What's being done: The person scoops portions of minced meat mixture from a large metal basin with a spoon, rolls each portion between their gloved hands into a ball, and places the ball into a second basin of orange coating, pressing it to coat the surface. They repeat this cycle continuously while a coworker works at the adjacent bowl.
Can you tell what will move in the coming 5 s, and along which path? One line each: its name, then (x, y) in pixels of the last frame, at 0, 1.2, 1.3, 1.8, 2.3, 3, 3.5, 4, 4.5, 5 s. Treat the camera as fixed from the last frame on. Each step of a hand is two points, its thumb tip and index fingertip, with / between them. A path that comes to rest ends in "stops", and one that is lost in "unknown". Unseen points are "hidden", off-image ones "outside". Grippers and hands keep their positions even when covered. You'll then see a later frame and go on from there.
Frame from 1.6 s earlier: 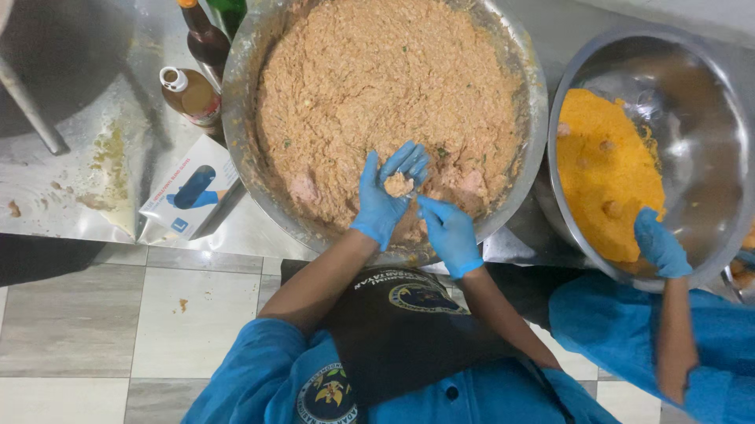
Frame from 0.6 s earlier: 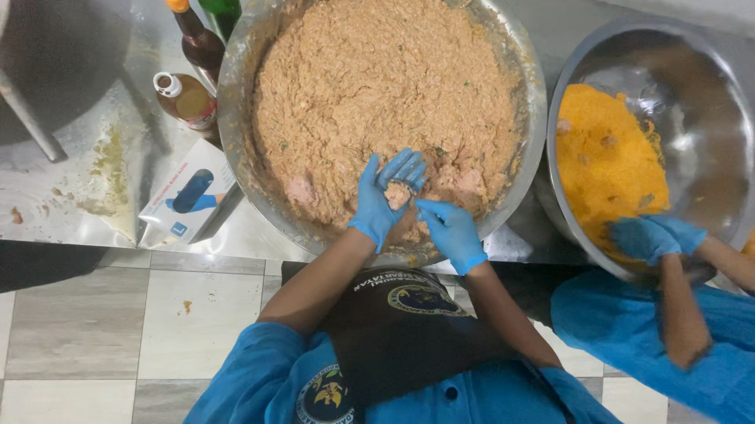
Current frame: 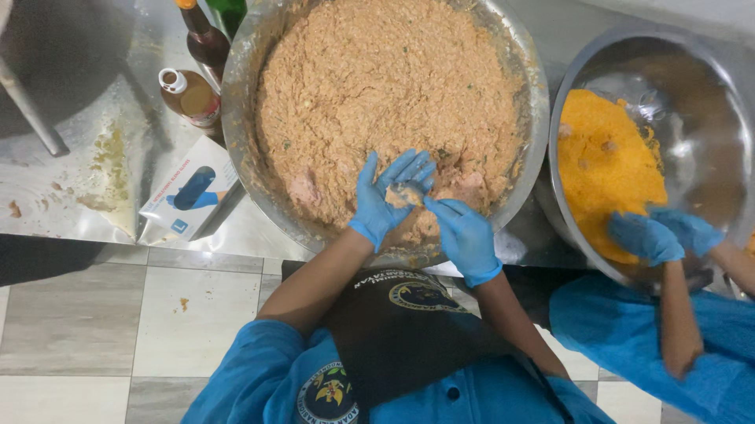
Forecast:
small metal spoon: (416, 194) (428, 187) (430, 186) (414, 213) (428, 191) (437, 208) (575, 198) (601, 166) (398, 197) (373, 210)
minced meat ball: (399, 197) (402, 196) (403, 196) (405, 201) (399, 196) (430, 194) (575, 184) (564, 178) stops
left hand: (372, 153)/(416, 149) (375, 159)/(416, 153) (376, 157)/(419, 152) (376, 158)/(417, 156) (375, 154)/(420, 150) (357, 158)/(392, 157) (347, 151)/(381, 148) (319, 140)/(353, 129) (269, 139)/(302, 116) (261, 151)/(294, 126)
right hand: (442, 219)/(427, 201) (444, 215)/(436, 199) (446, 212)/(438, 196) (427, 221)/(420, 214) (443, 214)/(438, 200) (446, 221)/(438, 212) (565, 188)/(563, 186) (594, 179)/(594, 172) (416, 213)/(404, 202) (391, 214)/(375, 209)

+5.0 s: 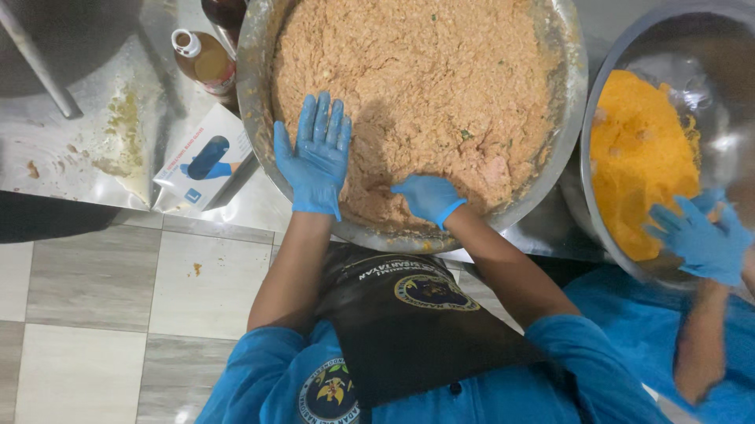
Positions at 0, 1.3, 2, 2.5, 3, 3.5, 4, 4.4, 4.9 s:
small metal spoon: (387, 188) (417, 210) (420, 201) (415, 213) (406, 208) (412, 204) (431, 175) (449, 175) (464, 178)
minced meat ball: hidden hidden hidden (402, 217) (395, 214) (398, 207) (416, 172) (428, 172) (419, 178)
left hand: (276, 122)/(311, 97) (298, 116)/(339, 93) (304, 118)/(346, 98) (309, 120)/(351, 100) (316, 118)/(357, 99) (324, 116)/(365, 100) (391, 135)/(429, 131) (403, 138)/(442, 138) (415, 145)/(452, 150)
right hand: (405, 194)/(389, 188) (446, 210)/(424, 211) (439, 207)/(426, 204) (427, 216)/(415, 213) (418, 211)/(405, 205) (425, 205)/(414, 204) (457, 199)/(441, 181) (474, 202)/(455, 184) (491, 206)/(478, 187)

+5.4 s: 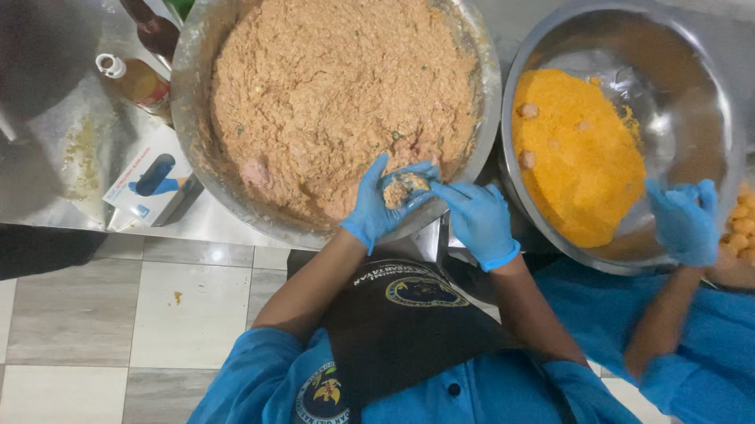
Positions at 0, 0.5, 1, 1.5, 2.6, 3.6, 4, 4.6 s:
small metal spoon: (421, 183) (424, 199) (394, 166) (368, 161) (392, 192) (378, 200) (387, 183) (396, 161)
minced meat ball: (396, 193) (408, 198) (382, 160) (338, 155) (379, 173) (365, 190) (370, 182) (386, 153)
left hand: (382, 155)/(427, 164) (384, 160)/(430, 161) (357, 131)/(392, 133) (330, 116)/(365, 120) (365, 139)/(398, 137) (345, 144)/(388, 143) (340, 150)/(380, 139) (347, 125)/(376, 103)
right hand: (453, 205)/(433, 186) (442, 215)/(433, 203) (403, 193)/(397, 176) (383, 193)/(377, 172) (404, 205)/(395, 193) (393, 211)/(382, 201) (412, 197)/(399, 185) (411, 171)/(400, 161)

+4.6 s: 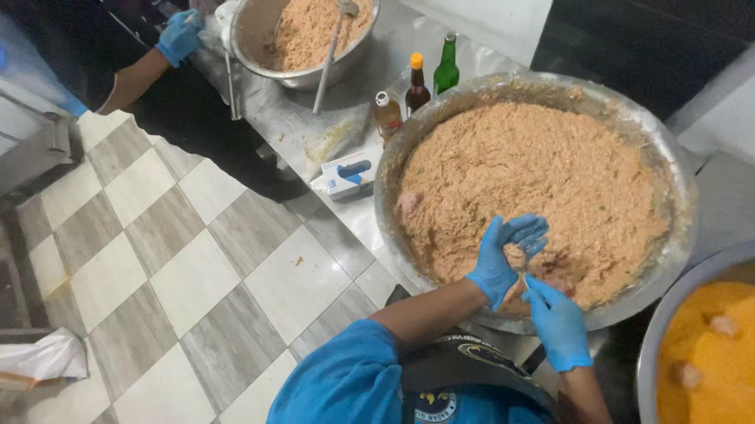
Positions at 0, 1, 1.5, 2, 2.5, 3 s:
small metal spoon: (524, 273) (541, 251) (522, 283) (527, 249) (529, 259) (523, 264)
left hand: (496, 212)/(535, 212) (502, 216)/(539, 217) (503, 222)/(545, 223) (503, 204)/(546, 204) (490, 218)/(532, 221) (493, 223)/(528, 224)
right hand: (531, 292)/(528, 276) (552, 284)/(551, 267) (534, 303)/(533, 289) (552, 279)/(546, 261) (553, 294)/(548, 276) (530, 303)/(530, 287)

